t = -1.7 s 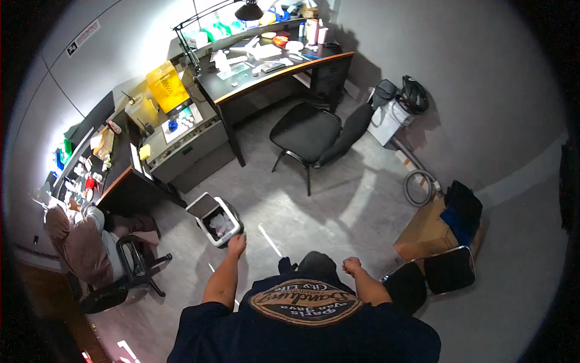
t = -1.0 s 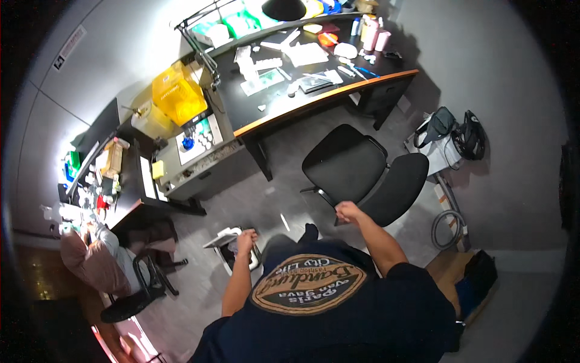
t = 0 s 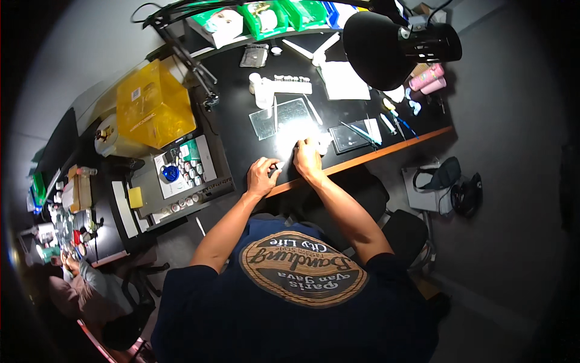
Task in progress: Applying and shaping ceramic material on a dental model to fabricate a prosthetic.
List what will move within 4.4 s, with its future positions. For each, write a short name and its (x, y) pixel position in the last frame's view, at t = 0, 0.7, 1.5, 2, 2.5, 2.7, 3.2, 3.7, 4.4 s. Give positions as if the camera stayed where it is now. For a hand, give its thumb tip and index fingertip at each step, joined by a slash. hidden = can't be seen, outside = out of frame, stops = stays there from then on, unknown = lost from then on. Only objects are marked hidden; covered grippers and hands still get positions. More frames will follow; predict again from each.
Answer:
white syringe with blue tip: (387, 123) (387, 123) (383, 122) (306, 159) (300, 168) (296, 174) (296, 184) (305, 164) (304, 160)
left hand: (279, 167)/(277, 160) (286, 172)/(287, 164) (268, 164)/(267, 158) (278, 161)/(280, 159) (281, 163)/(283, 162) (279, 170)/(280, 171) (281, 174)/(282, 172) (271, 172)/(268, 156) (267, 151)/(262, 164)
right hand: (296, 145)/(298, 142) (289, 169)/(288, 172) (385, 126)/(386, 123) (316, 164)/(316, 156) (312, 173)/(311, 166) (308, 179)/(306, 172) (305, 179)/(298, 182) (302, 174)/(310, 162) (322, 132)/(326, 130)

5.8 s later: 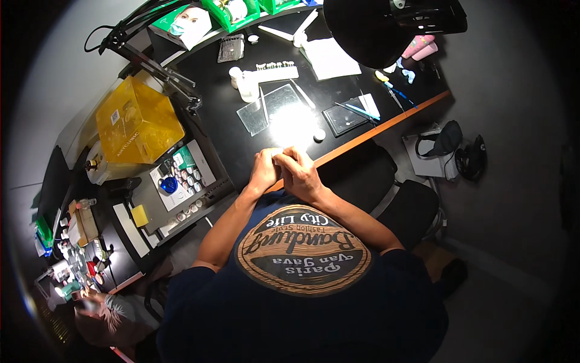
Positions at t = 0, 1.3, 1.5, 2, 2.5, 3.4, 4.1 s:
left hand: (286, 155)/(283, 156) (275, 163)/(270, 167) (276, 168)/(270, 168) (291, 161)/(290, 154) (279, 159)/(280, 156) (289, 211)/(292, 210) (252, 277)/(251, 279)
right hand: (282, 161)/(275, 157) (322, 137)/(322, 134) (338, 138)/(339, 134) (325, 150)/(325, 147) (289, 168)/(286, 169) (301, 203)/(299, 202) (328, 212)/(326, 211)

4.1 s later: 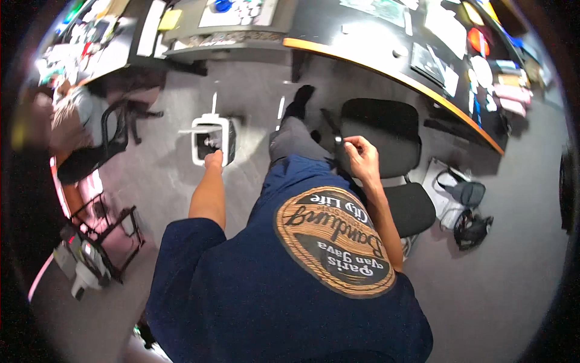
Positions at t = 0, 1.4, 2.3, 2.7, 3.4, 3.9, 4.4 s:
left hand: (221, 149)/(219, 151) (333, 26)/(331, 22) (311, 12)/(291, 6) (306, 14)/(285, 4) outside outside (284, 2)/outside
right hand: (347, 140)/(346, 137) (385, 76)/(382, 79) (390, 106)/(386, 114) (382, 124)/(382, 130) (377, 116)/(374, 115) (428, 122)/(425, 118) (494, 96)/(497, 95)

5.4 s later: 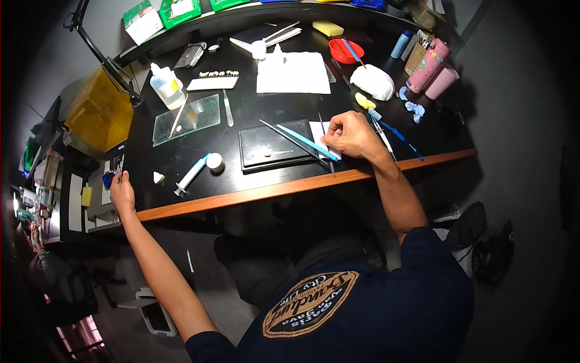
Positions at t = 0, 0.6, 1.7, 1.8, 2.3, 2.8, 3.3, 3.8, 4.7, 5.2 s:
white dental shade guide: (213, 82) (213, 82) (213, 82) (213, 82) (213, 82) (213, 82) (214, 83) (225, 74) (271, 239) (274, 249)
small ceramic tooth crown: (268, 154) (268, 154) (268, 154) (268, 154) (265, 155) (251, 142) hidden hidden hidden (304, 235)
left hand: (124, 168)/(120, 169) (129, 165)/(122, 166) (129, 164)/(121, 164) (130, 163)/(123, 164) (132, 164)/(123, 163) (132, 163)/(123, 162) (129, 166)/(121, 165) (135, 163)/(124, 163) (222, 286)/(224, 230) (254, 248)/(241, 236)
right hand: (326, 136)/(334, 135) (352, 128)/(355, 131) (279, 141)/(290, 136) (280, 138)/(290, 133) (275, 149)/(269, 144) (265, 136)/(258, 135) (236, 73)/(233, 72) (240, 78)/(249, 63) (305, 228)/(308, 212) (312, 218)/(303, 226)

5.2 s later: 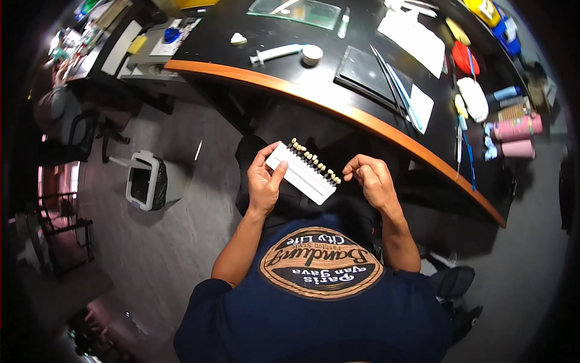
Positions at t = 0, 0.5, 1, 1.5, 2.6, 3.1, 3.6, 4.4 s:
white dental shade guide: (304, 172) (319, 191) (324, 192) (319, 190) (398, 23) (352, 5) (342, 1) outside
small ceramic tooth crown: (345, 175) (331, 153) hidden hidden hidden hidden hidden hidden
left hand: (287, 159)/(280, 141) (311, 176)/(310, 157) (316, 177)/(317, 157) (314, 173)/(314, 160) (275, 160)/(263, 142) (272, 159)/(263, 145) (272, 156)/(263, 146) (271, 153)/(261, 142)
right hand: (361, 165)/(346, 167) (341, 156)/(334, 147) (331, 153)/(327, 144) (322, 162)/(315, 151) (410, 31)/(412, 27) (362, 9)/(368, 7) (359, 1)/outside (370, 93)/(381, 50)

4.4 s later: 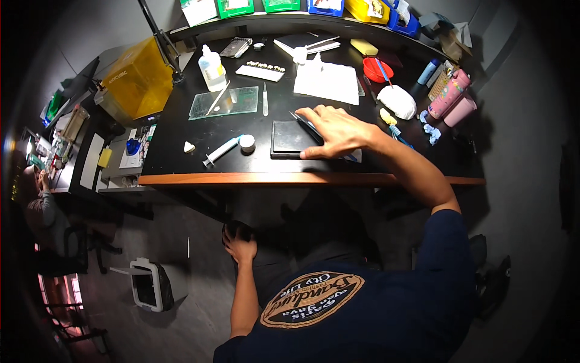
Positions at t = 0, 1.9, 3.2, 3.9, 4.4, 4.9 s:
black rectangular palette: (304, 140) (300, 118) stops
blue toothbrush: (403, 140) (403, 140) (403, 140) (379, 143) (380, 136) (377, 135)
metal tweezers: (399, 153) (399, 153) (399, 153) (379, 148) (370, 142) (370, 142)
right hand: (305, 153)/(302, 110) (487, 96)/(519, 53) (443, 154)/(444, 143) (372, 160)/(379, 149) (383, 157)/(384, 157) (381, 161)/(382, 162)

